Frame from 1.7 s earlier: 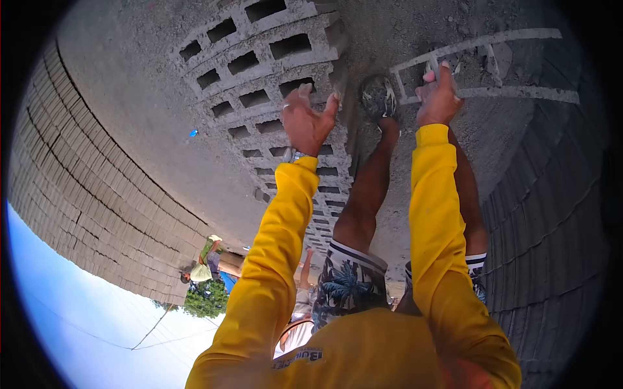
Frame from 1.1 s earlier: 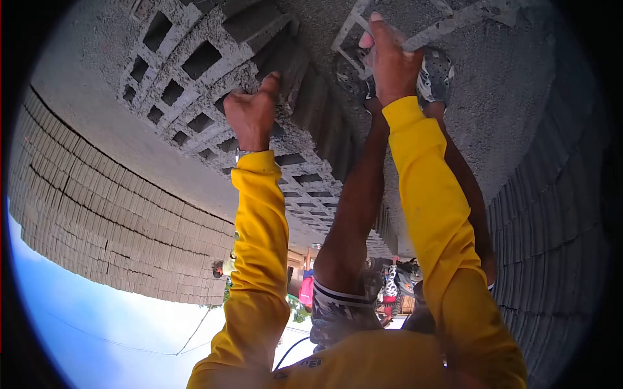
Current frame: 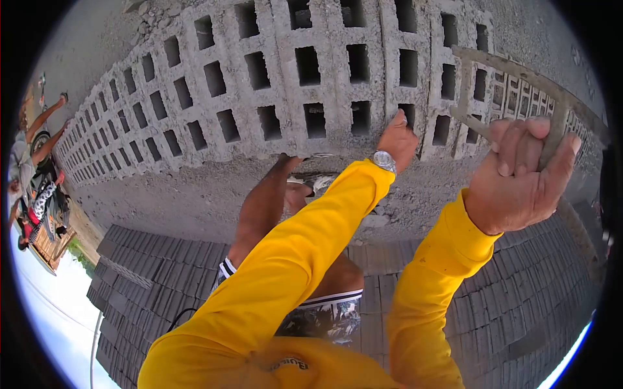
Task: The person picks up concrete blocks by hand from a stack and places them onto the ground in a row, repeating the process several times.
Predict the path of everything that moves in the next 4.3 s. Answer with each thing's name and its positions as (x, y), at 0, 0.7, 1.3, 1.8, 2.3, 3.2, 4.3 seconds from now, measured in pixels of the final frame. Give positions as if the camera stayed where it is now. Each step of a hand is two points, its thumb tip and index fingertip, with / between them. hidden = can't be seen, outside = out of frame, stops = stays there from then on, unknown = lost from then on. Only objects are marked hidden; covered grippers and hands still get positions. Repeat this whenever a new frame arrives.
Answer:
ladder-shaped metal frame: (555, 131) (523, 237) (408, 227) (404, 183) (404, 183) (407, 169) (370, 217)
gray three-hole concrete block: (408, 68) (405, 66) (411, 96) (410, 99) (408, 91) (403, 84) (427, 73)
left hand: (407, 137)/(400, 132) (404, 144)/(400, 142) (406, 156)/(400, 142) (407, 161)/(412, 154) (408, 158)/(410, 150) (409, 158)/(409, 151) (361, 152)/(350, 133)
right hand: (570, 144)/(524, 123) (520, 222)/(500, 203) (407, 212)/(401, 205) (399, 172)/(390, 166) (401, 175)/(393, 167) (400, 164)/(388, 155) (363, 206)/(354, 200)

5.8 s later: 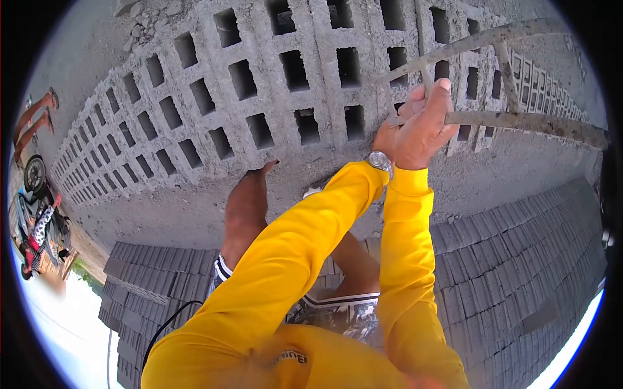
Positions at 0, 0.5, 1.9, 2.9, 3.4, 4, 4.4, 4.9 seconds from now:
ladder-shaped metal frame: (482, 83) (494, 99) (408, 203) (376, 209) (376, 205) (384, 203) (382, 196) (366, 255)
left hand: (404, 136)/(397, 138) (404, 137)/(396, 139) (404, 160)/(401, 156) (356, 156)/(347, 132) (365, 171)/(356, 166) (364, 167)/(353, 160) (356, 159)/(345, 149) (321, 177)/(326, 149)
right hand: (454, 95)/(421, 104) (460, 107)/(427, 114) (422, 198)/(415, 191) (376, 210)/(368, 208) (381, 206)/(372, 199) (390, 198)/(383, 192) (384, 194)/(374, 189) (357, 240)/(345, 236)

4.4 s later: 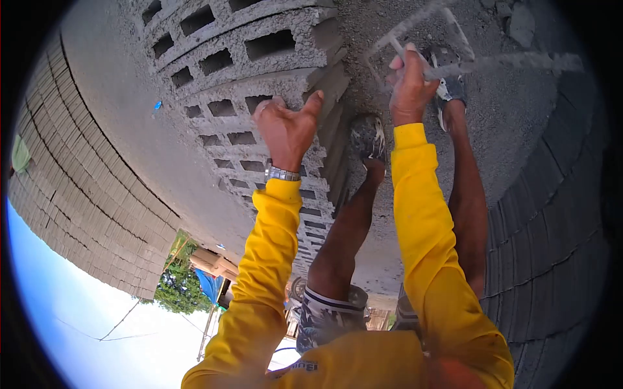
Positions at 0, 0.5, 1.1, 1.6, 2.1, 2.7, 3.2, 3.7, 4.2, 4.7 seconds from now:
ladder-shaped metal frame: (453, 39) (508, 141) (488, 139) (480, 84) (456, 79) (419, 63) (496, 146) (295, 177) (262, 198) (262, 198)
left hand: (317, 98)/(291, 118) (311, 157)/(277, 146) (322, 139)/(304, 149) (323, 138)/(300, 156) (324, 137)/(299, 153) (324, 139)/(300, 158) (325, 134)/(305, 138) (322, 250)/(317, 242) (300, 253)/(304, 246) (226, 101)/(246, 100)
right hand: (412, 48)/(398, 65) (459, 150)/(438, 161) (449, 164)/(435, 172) (435, 102)/(415, 110) (408, 89)/(393, 101) (393, 83)/(382, 92) (450, 170)/(437, 184) (294, 234)/(321, 224) (470, 209)/(480, 196) unknown

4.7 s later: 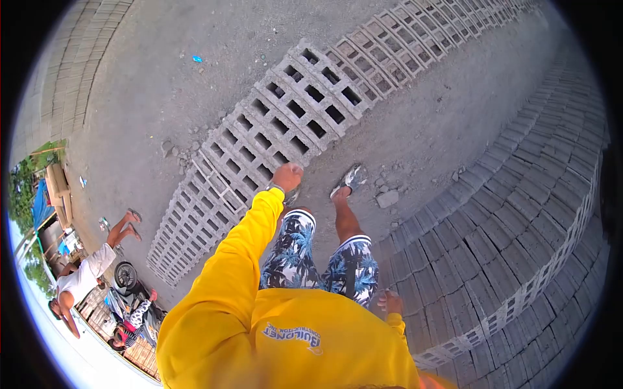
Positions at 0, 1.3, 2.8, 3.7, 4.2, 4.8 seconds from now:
gray three-hole concrete block: (331, 76) (374, 75) hidden hidden hidden hidden
left hand: (301, 170)/(298, 169) (377, 78)/(366, 73) unknown
right hand: (387, 289)/(383, 294) (468, 263)/(461, 270) unknown

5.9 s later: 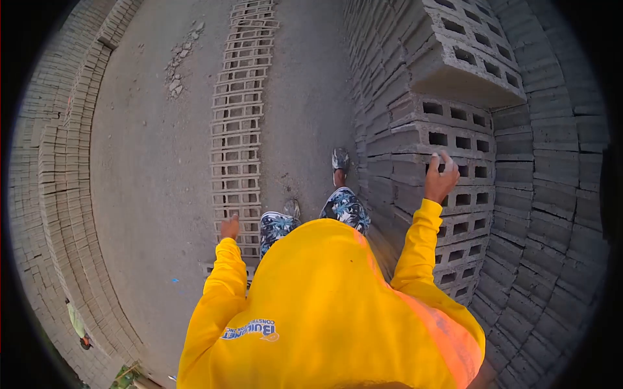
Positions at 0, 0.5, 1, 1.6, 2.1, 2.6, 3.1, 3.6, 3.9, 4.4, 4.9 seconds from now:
gray three-hole concrete block: (232, 271) (232, 271) (232, 271) (229, 267) (254, 251) (366, 144) (489, 105) (492, 99) (447, 94) (475, 101) (483, 104)
left hand: (236, 215)/(232, 221) (246, 288)/(249, 289) (244, 277)/(238, 279) (239, 266)/(234, 268) (244, 261)/(243, 261) (336, 163)/(333, 168) (490, 94)/(478, 93) (410, 31)/(403, 35) (380, 100)/(378, 88) (415, 100)/(413, 88) (416, 106)/(420, 90)
right hand: (436, 157)/(444, 153) (398, 192)/(424, 181) (418, 201)/(437, 187) (418, 199)/(433, 186) (402, 216)/(421, 202) (413, 218)/(436, 201) (427, 218)/(442, 204) (505, 117)/(516, 116) (483, 92)/(489, 99) (506, 103)/(509, 112) (509, 102)/(515, 104)

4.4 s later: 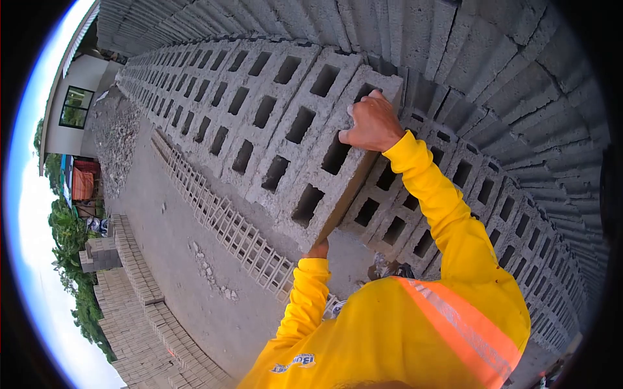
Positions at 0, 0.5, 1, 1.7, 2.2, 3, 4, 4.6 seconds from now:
gray three-hole concrete block: (339, 154) (345, 143) stops
gray three-hole concrete block: (381, 370) (381, 370) (381, 370) (381, 370) (384, 363) (367, 339) (378, 235) (351, 210)
left hand: (317, 217)/(307, 207) (321, 222)/(308, 209) (344, 344)/(351, 342) (393, 363)/(388, 366) (390, 357)/(388, 360) (365, 359)/(365, 363) (362, 232)/(356, 217) (347, 271)/(334, 260)
right hand: (344, 133)/(360, 124) (346, 122)/(356, 98) (395, 255)/(399, 236) (440, 277)/(446, 263) (444, 270)/(446, 257) (438, 310)/(444, 300) (420, 269)/(428, 251) (372, 199)/(384, 187)

